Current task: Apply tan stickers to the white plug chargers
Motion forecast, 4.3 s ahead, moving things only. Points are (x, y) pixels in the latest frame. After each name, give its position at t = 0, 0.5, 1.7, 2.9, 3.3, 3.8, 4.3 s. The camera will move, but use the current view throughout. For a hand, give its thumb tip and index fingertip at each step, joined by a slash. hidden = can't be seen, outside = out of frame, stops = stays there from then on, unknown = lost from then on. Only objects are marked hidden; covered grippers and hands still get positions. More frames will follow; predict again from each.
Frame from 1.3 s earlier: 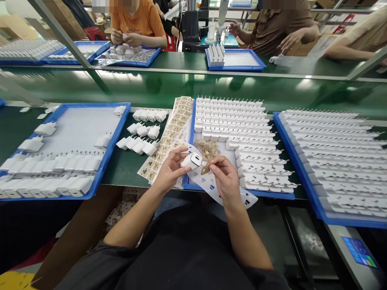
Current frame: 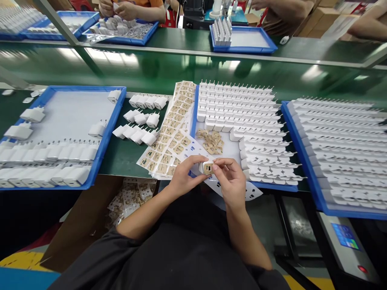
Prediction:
white sticker backing sheet: (203, 158) (203, 158) (203, 158) (205, 175) (204, 166) (207, 171) (212, 178)
white plug charger: (206, 168) (204, 167) (204, 169) (194, 166) (118, 146) (120, 150) (120, 150)
left hand: (210, 174)/(207, 161) (208, 173)/(206, 161) (208, 175)/(204, 166) (203, 174)/(192, 159) (122, 151)/(109, 142) (158, 151)/(150, 135) (193, 157)/(197, 136)
right hand: (214, 165)/(215, 164) (211, 165)/(213, 165) (210, 164)/(208, 160) (216, 166)/(216, 160) (223, 165)/(221, 159) (227, 170)/(224, 164) (233, 180)/(231, 172)

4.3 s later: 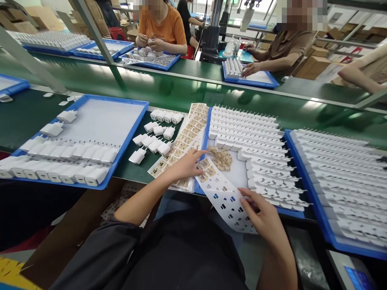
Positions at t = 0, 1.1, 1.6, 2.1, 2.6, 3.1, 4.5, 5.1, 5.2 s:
white sticker backing sheet: (223, 193) (216, 186) (221, 164) stops
white plug charger: hidden hidden hidden (220, 154) (219, 175) (216, 180) stops
tan sticker: hidden (225, 187) (215, 188) (222, 182) (224, 190) (224, 183) (218, 183) stops
left hand: (203, 171)/(208, 152) (203, 156)/(195, 162) (219, 145)/(222, 132) (223, 155)/(217, 146) (215, 180)/(216, 165) (219, 188)/(222, 173) (219, 188)/(223, 176) (217, 184)/(220, 176) (217, 184)/(220, 176)
right hand: (242, 198)/(239, 191) (234, 187)/(232, 187) (223, 186)/(220, 188) (231, 180)/(229, 180) (231, 186)/(229, 186) (232, 181)/(231, 181) (227, 176)/(229, 176) (219, 179)/(222, 177) (220, 179)/(222, 177)

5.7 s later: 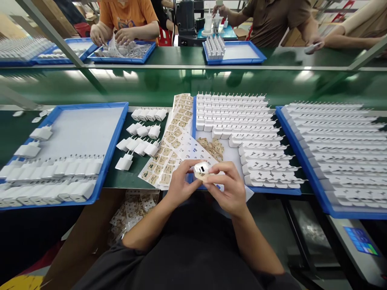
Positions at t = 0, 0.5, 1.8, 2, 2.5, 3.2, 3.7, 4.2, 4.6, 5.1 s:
white sticker backing sheet: (198, 155) (205, 170) (208, 169) (208, 169) (208, 167) (208, 168) (207, 170) (205, 176) (197, 172) (206, 173)
white plug charger: (201, 170) (182, 165) (96, 139) (99, 137) (105, 144) (106, 145) (101, 143) (96, 141) stops
left hand: (205, 177)/(204, 162) (188, 170)/(184, 157) (102, 143)/(92, 137) (97, 130)/(95, 129) (100, 132)/(106, 138) (100, 135)/(104, 139) (113, 126)/(104, 125) (180, 153)/(177, 144) (180, 156)/(177, 147) (194, 160)/(190, 157)
right hand: (207, 180)/(205, 182) (215, 163)/(214, 154) (218, 164)/(217, 156) (216, 165)/(216, 156) (217, 165)/(217, 155) (217, 165)/(219, 155) (219, 167)/(217, 159) (225, 180)/(222, 171) (197, 162)/(198, 151) (214, 164)/(212, 153)

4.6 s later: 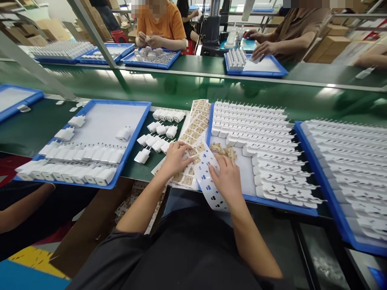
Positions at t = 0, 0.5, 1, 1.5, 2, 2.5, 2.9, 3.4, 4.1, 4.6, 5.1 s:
white sticker backing sheet: (209, 176) (219, 177) (216, 180) (216, 175) (211, 163) stops
white plug charger: hidden hidden hidden hidden hidden (212, 159) (213, 167) (218, 174) stops
tan sticker: hidden hidden (211, 175) (218, 180) (219, 177) (225, 176) (222, 176) (225, 176) (221, 175) stops
left hand: (193, 158)/(192, 149) (210, 163)/(205, 160) (214, 163)/(207, 161) (194, 146)/(191, 143) (235, 143)/(239, 138) (210, 161)/(207, 147) (210, 171)/(212, 159) (223, 185)/(224, 167) stops
right hand: (211, 165)/(212, 155) (228, 170)/(227, 159) (216, 175)/(212, 173) (224, 177)/(222, 179) (227, 175)/(224, 177) (231, 172)/(230, 172) (227, 172)/(227, 171) (231, 171)/(233, 172) (227, 171)/(228, 172) stops

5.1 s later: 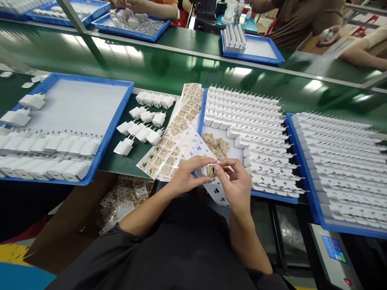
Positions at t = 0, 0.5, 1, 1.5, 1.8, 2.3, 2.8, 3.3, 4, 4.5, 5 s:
white sticker backing sheet: (203, 157) (203, 157) (203, 157) (203, 157) (203, 157) (204, 167) (204, 168) (207, 171) (208, 185) (203, 192) (203, 173)
white plug charger: (209, 169) (210, 168) (209, 171) (209, 170) (198, 161) (135, 148) (130, 155) (128, 157) stops
tan sticker: (212, 170) (212, 169) (210, 172) (209, 171) (222, 157) hidden hidden hidden hidden hidden hidden
left hand: (215, 180)/(218, 162) (215, 178)/(218, 161) (212, 174)/(213, 165) (213, 176)/(212, 164) (204, 167)/(201, 153) (134, 155)/(127, 151) (134, 157)/(127, 149) (165, 148)/(165, 138) (212, 171)/(207, 165) (209, 159)/(196, 171) (188, 130)/(177, 141)
right hand: (217, 165)/(219, 166) (219, 163)/(223, 159) (214, 165)/(215, 161) (215, 168)/(213, 166) (230, 157)/(228, 152) (215, 159)/(216, 153) (213, 160)/(213, 154) (222, 167)/(217, 159) (212, 165)/(208, 156) (208, 170)/(200, 168) (215, 175)/(214, 177)

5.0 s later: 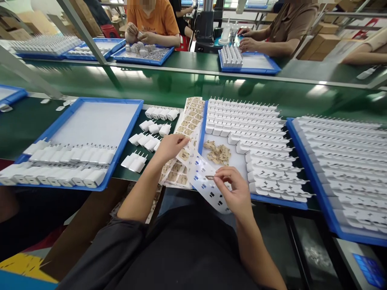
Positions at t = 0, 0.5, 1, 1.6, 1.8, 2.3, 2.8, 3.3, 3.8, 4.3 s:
white sticker backing sheet: (204, 177) (208, 158) stops
white plug charger: hidden hidden hidden (201, 158) (206, 164) (209, 171) (210, 174) stops
left hand: (191, 139)/(181, 148) (227, 140)/(226, 135) (244, 152)/(247, 142) (198, 156)/(199, 146) (202, 166)/(205, 152) (211, 179)/(208, 165) (211, 183)/(213, 167) (211, 183)/(213, 167) (210, 183)/(213, 168) (208, 182)/(206, 172)
right hand: (216, 179)/(215, 180) (217, 179)/(217, 180) (215, 181)/(216, 181) (221, 172)/(220, 173) (221, 171)/(222, 171) (220, 174)/(221, 174) (223, 173)/(223, 173) (221, 173)/(222, 173) (217, 172)/(220, 173) (219, 169)/(224, 163)

